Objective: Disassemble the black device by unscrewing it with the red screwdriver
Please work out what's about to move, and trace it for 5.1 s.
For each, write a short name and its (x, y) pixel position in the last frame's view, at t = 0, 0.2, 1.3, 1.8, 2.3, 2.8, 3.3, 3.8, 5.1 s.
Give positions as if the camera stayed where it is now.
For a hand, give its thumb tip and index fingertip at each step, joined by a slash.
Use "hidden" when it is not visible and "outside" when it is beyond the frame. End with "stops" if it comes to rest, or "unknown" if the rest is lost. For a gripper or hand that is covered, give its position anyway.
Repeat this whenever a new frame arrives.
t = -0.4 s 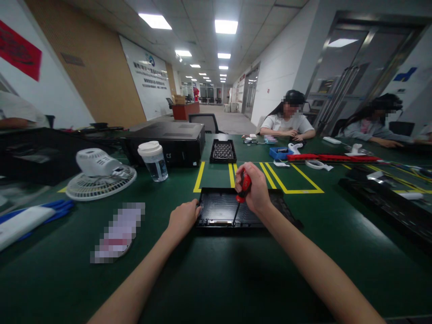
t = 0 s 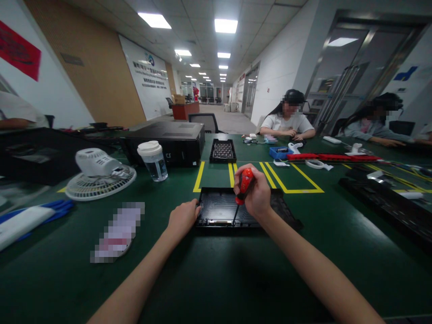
right hand: (253, 168)/(240, 175) (252, 169)/(239, 174) (251, 170)/(240, 174) (250, 170)/(243, 173) (251, 170)/(244, 174) (250, 171)/(246, 175) (249, 171)/(248, 176) (246, 173)/(248, 178) (241, 175)/(242, 165)

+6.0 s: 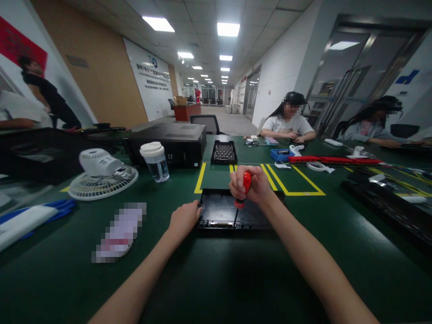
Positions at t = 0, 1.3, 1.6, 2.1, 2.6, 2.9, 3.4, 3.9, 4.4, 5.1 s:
right hand: (250, 168)/(244, 185) (245, 170)/(240, 178) (245, 170)/(240, 177) (246, 171)/(241, 177) (246, 172)/(241, 177) (244, 172)/(241, 177) (241, 172)/(240, 178) (239, 171)/(241, 179) (237, 171)/(246, 182) (243, 171)/(251, 182)

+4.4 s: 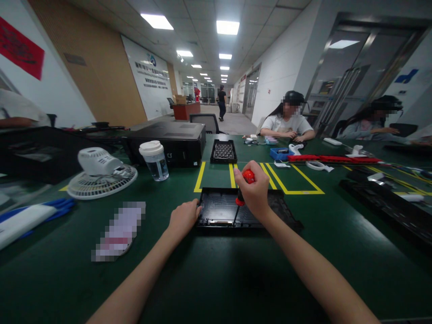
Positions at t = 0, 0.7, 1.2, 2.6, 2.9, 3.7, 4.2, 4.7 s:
right hand: (236, 169)/(245, 180) (242, 169)/(251, 181) (258, 172)/(252, 180) (240, 168)/(229, 173) (245, 168)/(238, 174) (240, 169)/(234, 175) (239, 168)/(234, 175) (240, 165)/(236, 173)

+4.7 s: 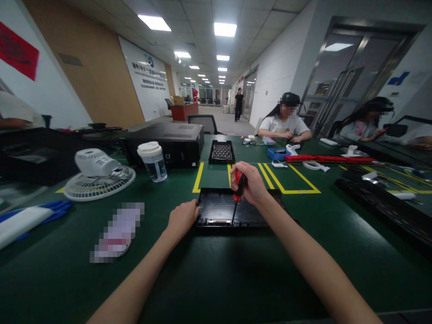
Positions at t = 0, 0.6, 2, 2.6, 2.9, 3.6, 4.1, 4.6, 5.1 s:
right hand: (238, 165)/(234, 173) (237, 165)/(234, 174) (243, 164)/(238, 171) (243, 165)/(238, 170) (255, 166)/(240, 170) (250, 167)/(237, 170) (249, 174)/(237, 176) (239, 171)/(231, 170) (236, 169)/(229, 174)

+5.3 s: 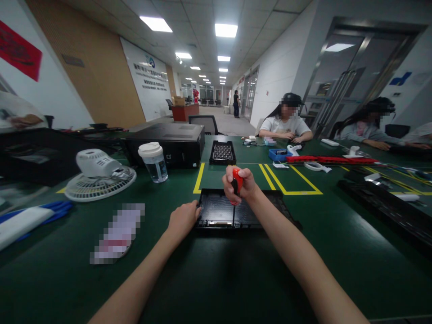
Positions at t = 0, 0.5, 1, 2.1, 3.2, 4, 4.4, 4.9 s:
right hand: (237, 172)/(231, 179) (239, 176)/(233, 181) (240, 174)/(235, 180) (240, 171)/(236, 175) (237, 170)/(235, 174) (242, 168)/(240, 171) stops

